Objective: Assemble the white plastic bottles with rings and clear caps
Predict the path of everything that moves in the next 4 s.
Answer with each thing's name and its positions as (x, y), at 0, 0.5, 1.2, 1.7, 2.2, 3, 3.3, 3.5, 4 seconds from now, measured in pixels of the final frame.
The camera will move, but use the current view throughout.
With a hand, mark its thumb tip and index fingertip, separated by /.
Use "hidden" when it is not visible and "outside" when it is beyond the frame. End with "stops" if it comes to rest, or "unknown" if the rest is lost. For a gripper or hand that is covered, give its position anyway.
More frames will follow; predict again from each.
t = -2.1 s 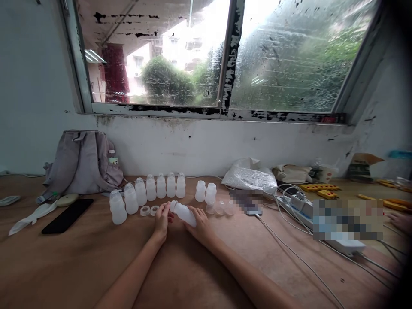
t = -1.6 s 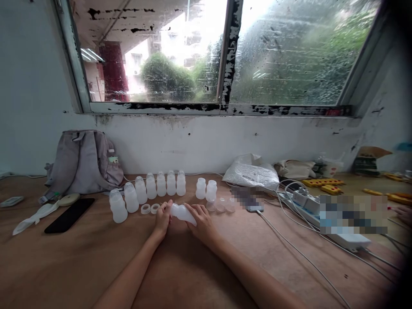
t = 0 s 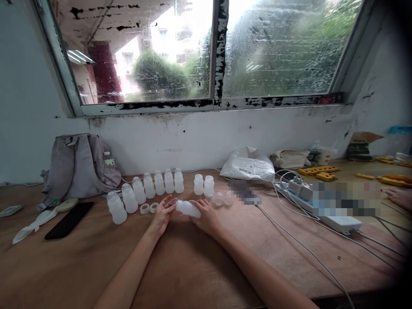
white plastic bottle: (190, 209) (192, 217) (183, 214) (177, 211) (182, 212) (185, 215) stops
white screw ring with teat: (179, 206) (179, 205) (175, 199) (177, 196) (186, 199) (195, 208) stops
clear bottle cap: (209, 202) (209, 202) (209, 202) (206, 204) (202, 195) (200, 202) (200, 204) (200, 204) (196, 205)
left hand: (175, 204)/(171, 197) (178, 203)/(178, 197) (181, 204)/(182, 202) (181, 204)/(175, 199) (187, 209)/(183, 202) (191, 218)/(188, 207) stops
right hand: (192, 216)/(188, 202) (191, 210)/(187, 217) (192, 202)/(188, 205) (207, 198)/(208, 198) (207, 191)/(208, 193) (204, 195)/(206, 201) (204, 197)/(205, 201) (203, 197)/(205, 201) (199, 198)/(202, 204)

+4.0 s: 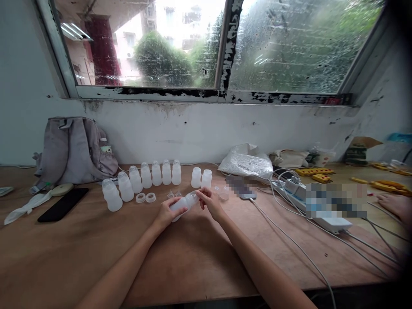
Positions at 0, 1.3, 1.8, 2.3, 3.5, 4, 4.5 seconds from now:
white plastic bottle: (178, 208) (187, 176) stops
white screw ring: (151, 197) hidden hidden (165, 198) (178, 208) (181, 202) (182, 203)
clear bottle cap: (193, 197) (187, 163) stops
clear silicone teat: (179, 193) (179, 193) (179, 193) (178, 198) (180, 206) stops
left hand: (186, 209)/(184, 199) (154, 199)/(152, 193) (162, 199)/(161, 192) (170, 200)/(170, 190) (177, 202)/(178, 205) (176, 199)/(180, 199) (177, 208)/(181, 202)
right hand: (197, 191)/(199, 196) (186, 163)/(187, 162) (184, 163)/(186, 159) (181, 198)/(182, 197) (190, 207)/(181, 201) (186, 203)/(185, 201) (187, 203)/(185, 200)

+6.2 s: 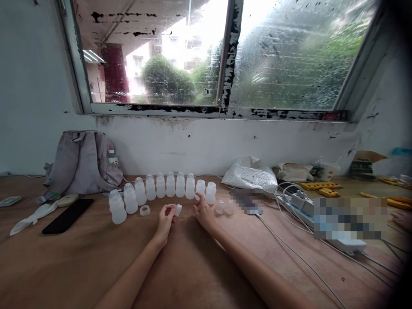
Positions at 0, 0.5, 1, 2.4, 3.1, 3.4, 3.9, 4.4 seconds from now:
white plastic bottle: (200, 189) (198, 198) (199, 206) (190, 215) (191, 216) (190, 223) (187, 223) (180, 218)
clear silicone teat: (174, 209) (171, 209) (174, 210) hidden hidden (176, 207) (175, 200) (177, 197)
left hand: (176, 207)/(176, 208) (173, 205)/(174, 208) (176, 207)/(176, 209) (173, 208)/(172, 203) (177, 207)/(179, 207) (179, 210)/(183, 215) (186, 214)/(186, 209) (185, 214)/(181, 205)
right hand: (196, 206)/(195, 195) (199, 194)/(199, 192) (195, 209)/(199, 200) (190, 220)/(189, 206) (189, 224)/(188, 208) (187, 225)/(188, 217) (192, 213)/(186, 214) (217, 205)/(216, 197)

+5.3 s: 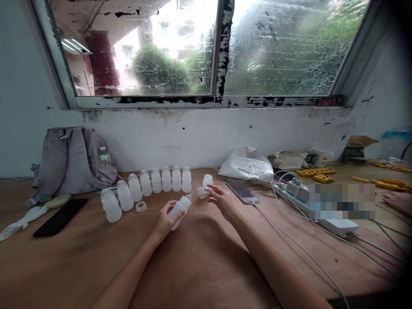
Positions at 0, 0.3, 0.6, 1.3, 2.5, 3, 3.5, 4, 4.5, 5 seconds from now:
white plastic bottle: (178, 213) (179, 215) (179, 215) (178, 218) (179, 216) (195, 184) stops
clear bottle cap: (203, 192) (197, 199) (195, 202) (192, 205) (193, 206) (197, 172) stops
clear silicone teat: hidden (171, 202) (171, 202) (171, 202) (171, 202) (171, 202) (171, 202) (171, 202) (175, 203) (187, 211)
left hand: (183, 211)/(179, 203) (184, 213)/(183, 206) (184, 213)/(184, 207) (184, 214)/(184, 209) (186, 215)/(185, 208) (171, 204)/(170, 198) (165, 205)/(165, 198) (161, 205)/(160, 197) (156, 206)/(156, 198) (153, 207)/(152, 198)
right hand: (210, 190)/(206, 185) (204, 196)/(199, 191) (202, 199)/(196, 194) (197, 202)/(194, 199) (197, 203)/(194, 200) (196, 175)/(194, 166) (197, 173)/(195, 168) (179, 194)/(177, 195) (179, 204)/(178, 202) (192, 210)/(190, 208)

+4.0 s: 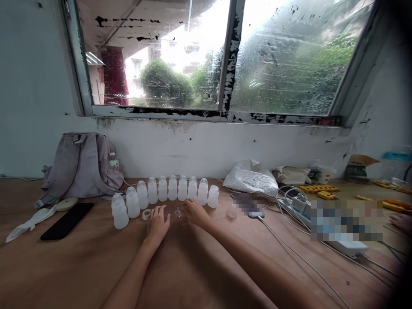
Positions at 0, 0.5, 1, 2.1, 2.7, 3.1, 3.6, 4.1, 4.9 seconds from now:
white screw ring: (146, 214) (146, 214) hidden (176, 224) (186, 227) (186, 230) (191, 226) (197, 223) (195, 222)
clear silicone teat: (178, 212) (182, 212) (194, 222) (191, 227) (187, 226) (187, 229) (192, 228) (195, 224) (190, 220)
left hand: (168, 214)/(167, 206) (163, 214)/(163, 206) (160, 216)/(159, 207) (182, 227)/(180, 218) (190, 234)/(189, 223) (191, 231)/(188, 224) (189, 219)/(190, 220) (194, 231)/(196, 224) (193, 220)/(191, 220)
right hand: (187, 204)/(184, 204) (186, 214)/(184, 212) (199, 221)/(197, 219) (198, 226)/(192, 222) (200, 224)/(193, 219) (202, 227)/(194, 220) (197, 226)/(196, 225) (202, 224)/(200, 222) (202, 216)/(203, 204)

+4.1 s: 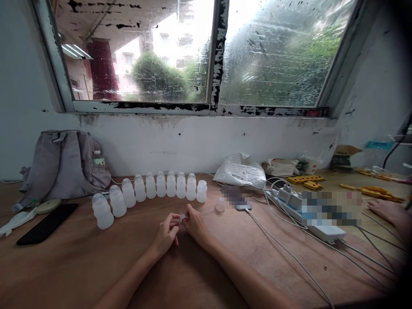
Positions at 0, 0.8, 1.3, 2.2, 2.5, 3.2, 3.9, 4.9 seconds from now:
white plastic bottle: (202, 191) (202, 191) (201, 191) (184, 212) (184, 213) (182, 215) (184, 220) (174, 230)
white screw ring: (182, 219) (180, 217) (172, 212) (169, 212) (169, 212) (168, 213) (170, 212) (162, 222)
clear silicone teat: (179, 220) (174, 216) (167, 214) hidden hidden hidden (166, 207) (154, 217)
left hand: (178, 227)/(181, 220) (177, 215)/(177, 216) (169, 210)/(170, 212) (166, 208)/(167, 213) (166, 210)/(167, 212) (165, 208)/(163, 205) (166, 209)/(167, 204) (168, 214)/(171, 217)
right hand: (188, 219)/(185, 217) (188, 211)/(190, 199) (198, 195)/(206, 189) (187, 218)/(183, 206) (186, 219)/(184, 206) (185, 222)/(182, 207) (185, 210)/(181, 218) (171, 233)/(174, 225)

